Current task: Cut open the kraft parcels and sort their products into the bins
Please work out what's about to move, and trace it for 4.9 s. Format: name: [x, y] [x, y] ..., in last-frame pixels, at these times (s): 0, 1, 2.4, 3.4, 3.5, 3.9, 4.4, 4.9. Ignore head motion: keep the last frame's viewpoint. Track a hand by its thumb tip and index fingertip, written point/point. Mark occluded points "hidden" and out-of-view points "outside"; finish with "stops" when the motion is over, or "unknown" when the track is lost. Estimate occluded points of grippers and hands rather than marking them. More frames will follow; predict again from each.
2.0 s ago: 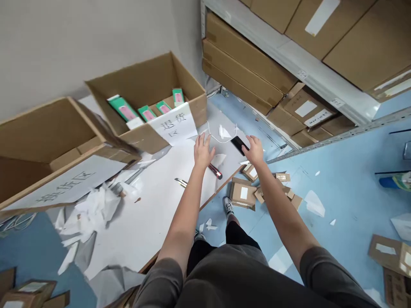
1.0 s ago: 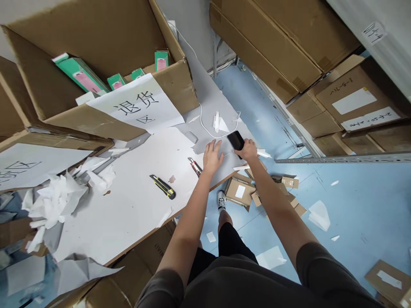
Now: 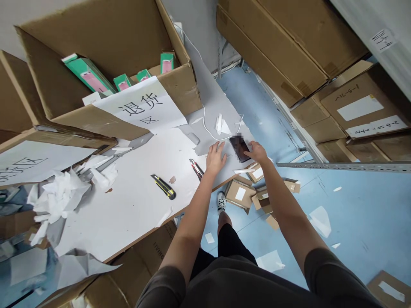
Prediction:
yellow and black utility knife: [164, 187] [164, 187] [191, 171] [193, 185] stops
red and black utility knife: [197, 169] [197, 169] [217, 160] [216, 173] stops
left hand: [225, 155]/[224, 143] [210, 158]/[208, 144] [199, 179]/[194, 171] outside outside outside outside outside
right hand: [244, 152]/[248, 146] [239, 146]/[243, 132] [217, 166]/[219, 158] [21, 304]/outside outside outside outside outside

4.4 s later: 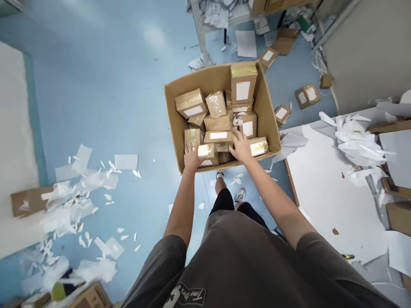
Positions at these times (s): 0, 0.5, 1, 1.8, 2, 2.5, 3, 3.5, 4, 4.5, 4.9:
taped kraft parcel with white label: [206, 154] [201, 160] [204, 159] [205, 158] [205, 152] [278, 157] [337, 207] [342, 192] [333, 192] [333, 193] [343, 198]
left hand: [207, 158]/[201, 144] [200, 170]/[192, 157] [203, 168]/[193, 152] [200, 169]/[198, 151] [202, 166]/[199, 145] [266, 173]/[279, 150] [323, 209]/[346, 202] [336, 206]/[334, 185] [314, 200]/[327, 193] [314, 200]/[328, 193] [316, 205]/[332, 190]
right hand: [233, 147]/[233, 135] [211, 168]/[206, 155] [213, 166]/[208, 157] [215, 166]/[208, 152] [215, 161]/[206, 143] [283, 171]/[287, 151] [328, 216]/[349, 206] [318, 211]/[338, 204] [314, 205]/[326, 198] [314, 205]/[325, 198] [322, 207]/[333, 200]

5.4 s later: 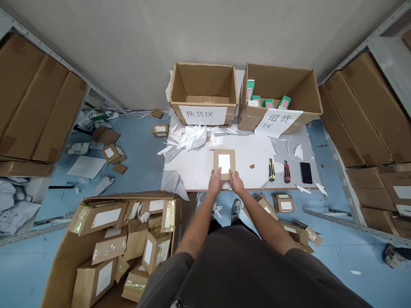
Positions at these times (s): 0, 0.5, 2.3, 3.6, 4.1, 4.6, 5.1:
yellow and black utility knife: [272, 170] [272, 170] [272, 170] [246, 153] [233, 159] [219, 165] [235, 175]
taped kraft parcel with white label: [225, 163] [223, 163] [216, 165] [217, 165] [217, 164] [217, 163] [221, 161]
left hand: [224, 181]/[220, 168] [223, 181]/[213, 168] [221, 183]/[209, 170] [214, 168]/[205, 151] [217, 164]/[206, 152] [215, 163]/[206, 153] [214, 162]/[207, 152]
right hand: [230, 181]/[229, 169] [227, 181]/[219, 172] [222, 186]/[212, 177] [244, 157]/[246, 149] [215, 161]/[213, 150] [216, 170]/[217, 157] [240, 184]/[233, 172]

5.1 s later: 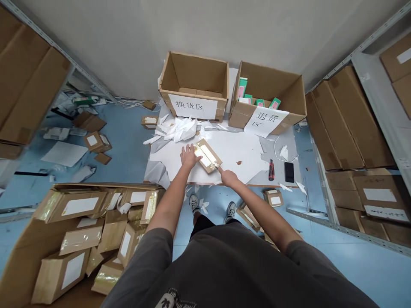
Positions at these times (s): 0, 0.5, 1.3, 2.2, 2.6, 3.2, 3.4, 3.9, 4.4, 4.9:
yellow and black utility knife: [220, 170] [230, 165] [227, 163] [226, 169] [234, 166] [231, 163] [230, 162] [229, 160] [228, 157] [231, 156]
left hand: [201, 157]/[195, 146] [211, 170]/[215, 158] [212, 168]/[215, 161] [212, 171]/[215, 160] [215, 165]/[215, 152] [214, 161]/[214, 155] stops
right hand: [224, 179]/[219, 168] [231, 160]/[229, 161] [228, 163]/[228, 169] [226, 169]/[227, 174] [236, 164]/[233, 169] [229, 165]/[229, 163] [229, 164]/[228, 162] [229, 162]/[228, 160] [229, 161]/[228, 159] [231, 159]/[230, 157]

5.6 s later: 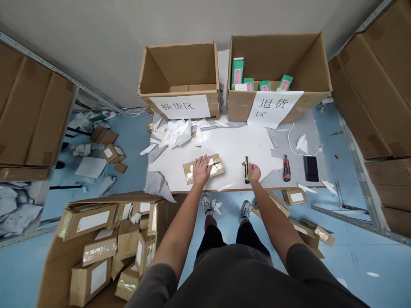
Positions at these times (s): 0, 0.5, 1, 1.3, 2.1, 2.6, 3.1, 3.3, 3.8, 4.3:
yellow and black utility knife: [247, 169] [248, 171] [248, 171] [248, 171] [249, 169] [228, 163] [215, 170] stops
taped kraft parcel with white label: [204, 169] [203, 168] [194, 173] stops
left hand: [210, 164]/[210, 157] [208, 165]/[207, 157] [189, 176]/[184, 163] [191, 175]/[185, 166] [202, 186]/[201, 172] [205, 182]/[201, 171] stops
right hand: [251, 163]/[249, 165] [216, 170]/[222, 162] [200, 161]/[203, 155] [203, 171]/[206, 161] [247, 169]/[252, 167] [225, 164]/[226, 158] [215, 170]/[219, 171] [215, 171]/[220, 174] [215, 174]/[219, 178] [215, 173]/[218, 173]

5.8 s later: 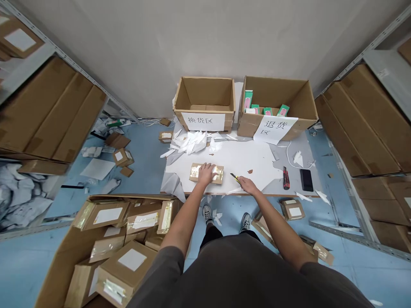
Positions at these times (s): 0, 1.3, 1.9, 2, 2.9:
yellow and black utility knife: [237, 179] [231, 173] [232, 168] [236, 168] [245, 173]
right hand: [238, 177]/[237, 184] [230, 175]/[229, 173] [232, 170]/[232, 168] [234, 169]/[234, 167] [241, 174]/[241, 172]

